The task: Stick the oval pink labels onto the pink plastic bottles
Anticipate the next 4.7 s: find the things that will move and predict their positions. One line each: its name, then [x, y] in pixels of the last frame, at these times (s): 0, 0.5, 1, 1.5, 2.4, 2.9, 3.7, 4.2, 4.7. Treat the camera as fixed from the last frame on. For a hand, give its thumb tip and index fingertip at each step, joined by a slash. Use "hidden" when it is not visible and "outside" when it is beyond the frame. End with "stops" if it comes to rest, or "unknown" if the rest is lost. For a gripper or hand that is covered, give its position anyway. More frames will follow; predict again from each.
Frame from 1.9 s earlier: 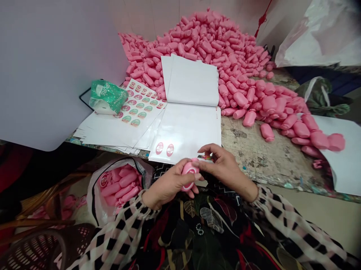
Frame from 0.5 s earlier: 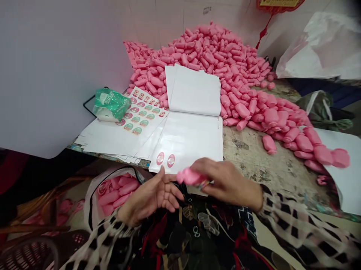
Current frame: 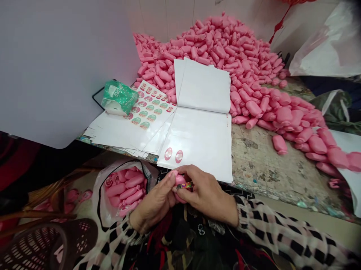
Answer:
pink plastic bottle: [179, 182] [173, 174] [177, 179] [179, 178] [173, 184] [178, 169] [183, 172] hidden hidden
oval pink label: [179, 156] [179, 156] [179, 156] [179, 156] [185, 150] [183, 165] [185, 171] hidden hidden
small metal picking tool: [186, 185] [188, 154] [185, 155] [184, 157] [192, 149] [193, 165] [200, 167] [264, 151] [239, 162]
left hand: [175, 173]/[185, 170] [178, 175]/[181, 163] [178, 179]/[185, 164] [178, 179]/[185, 163] [177, 184]/[182, 167] [173, 147]/[188, 151] [190, 159]/[194, 154] unknown
right hand: [179, 189]/[178, 174] [190, 154]/[189, 154] [187, 155]/[188, 158] [185, 156]/[186, 159] [189, 148]/[194, 150] [188, 165]/[194, 168] [191, 169]/[193, 172] [260, 152]/[263, 151] [277, 146]/[281, 144]

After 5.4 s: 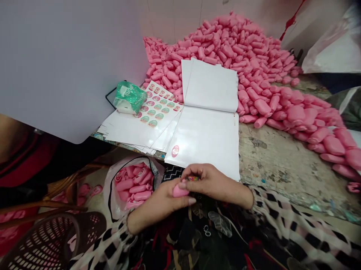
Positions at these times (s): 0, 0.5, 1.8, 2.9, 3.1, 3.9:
pink plastic bottle: [181, 191] [176, 171] [179, 173] [181, 169] [182, 170] [168, 188]
oval pink label: [175, 151] [175, 151] [174, 151] [183, 168] [183, 168] [166, 190]
small metal picking tool: [192, 178] [184, 148] hidden [196, 164] [197, 165] [201, 176]
left hand: [194, 199]/[197, 186] [178, 172]/[180, 156] [177, 174]/[181, 157] [175, 150]/[192, 157] [175, 150]/[193, 158] [180, 188]/[178, 183]
right hand: [184, 181]/[182, 179] [184, 147]/[185, 148] [177, 145]/[181, 148] [190, 167]/[195, 168] [189, 168]/[194, 169] [191, 184]/[192, 177]

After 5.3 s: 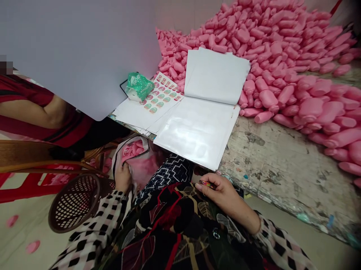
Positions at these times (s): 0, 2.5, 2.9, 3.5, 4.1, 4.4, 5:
small metal picking tool: [206, 184] [145, 161] [150, 167] [152, 169] [147, 173] [157, 172] [198, 179]
translucent black-rimmed bag of bottles: hidden [95, 160] [99, 165] [105, 158] [88, 155] [94, 156] [95, 134]
right hand: [198, 185]/[202, 190] [141, 163]/[147, 165] [143, 169]/[149, 170] [147, 170]/[146, 171] [149, 174]/[137, 165] [158, 172]/[148, 162] [191, 176]/[188, 176]

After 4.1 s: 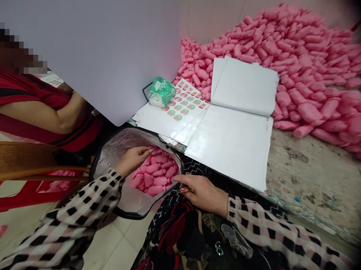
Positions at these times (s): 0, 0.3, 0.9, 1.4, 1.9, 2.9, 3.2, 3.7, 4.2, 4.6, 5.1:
small metal picking tool: [184, 190] [199, 190] [255, 203] [249, 179] [244, 162] [265, 157] [270, 157] [324, 53] [316, 19] [252, 96] [257, 98]
translucent black-rimmed bag of bottles: [138, 173] [141, 173] [160, 150] [160, 150] [160, 150] [160, 150] [160, 150] [160, 150] hidden hidden hidden
white label backing sheet: [231, 144] [231, 144] [231, 144] [231, 144] [231, 144] [237, 128] [246, 123] [249, 84] [249, 70] [249, 80] [250, 78]
left hand: [153, 151]/[152, 153] [163, 138]/[161, 145] [165, 147]/[163, 146] [206, 159]/[210, 156] [222, 161]/[224, 152] [223, 154]/[227, 154] [233, 149]/[248, 144] [234, 133]/[245, 133] [239, 113]/[244, 102] [245, 105]/[246, 95] [244, 104]/[244, 95]
right hand: [186, 191]/[172, 180] [199, 190]/[186, 178] [246, 198]/[237, 196] [277, 180]/[263, 181] [248, 162]/[244, 165] [257, 162]/[258, 157] [272, 161]/[267, 157] [312, 71]/[314, 50] [321, 23]/[317, 13] [253, 95]/[251, 91] [260, 100]/[255, 96]

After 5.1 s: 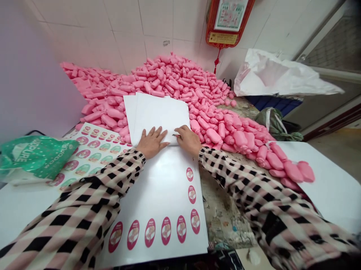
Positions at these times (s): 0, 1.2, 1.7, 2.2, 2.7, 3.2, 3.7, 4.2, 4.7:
pink plastic bottle: hidden hidden hidden hidden [188, 153] [188, 153] [188, 153] [196, 156] hidden
left hand: [169, 143]/[167, 131] [175, 150]/[169, 137] [174, 149]/[167, 137] [173, 149]/[167, 137] [173, 149]/[167, 137] [174, 148]/[167, 135] [179, 151]/[176, 143] [200, 164]/[198, 152] [221, 187]/[223, 168]
right hand: [179, 137]/[175, 132] [199, 139]/[197, 132] [210, 148]/[210, 146] [192, 116]/[187, 116] [208, 137]/[197, 134] [251, 177]/[235, 164] [287, 169]/[274, 156] [273, 179]/[259, 164] [246, 196]/[238, 177]

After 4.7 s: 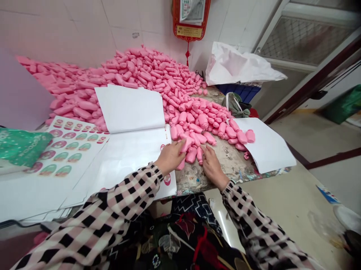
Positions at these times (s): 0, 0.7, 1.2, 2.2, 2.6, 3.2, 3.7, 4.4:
small metal picking tool: hidden [176, 174] [171, 163] [168, 145] stops
pink plastic bottle: [200, 154] [162, 179] [131, 181] [166, 160] [166, 162] stops
left hand: [184, 152]/[186, 139] [153, 190]/[148, 163] [131, 175]/[135, 169] [165, 164]/[164, 152] stops
right hand: [205, 158]/[200, 146] [164, 181]/[166, 179] [171, 161]/[171, 162] [169, 145]/[170, 146] stops

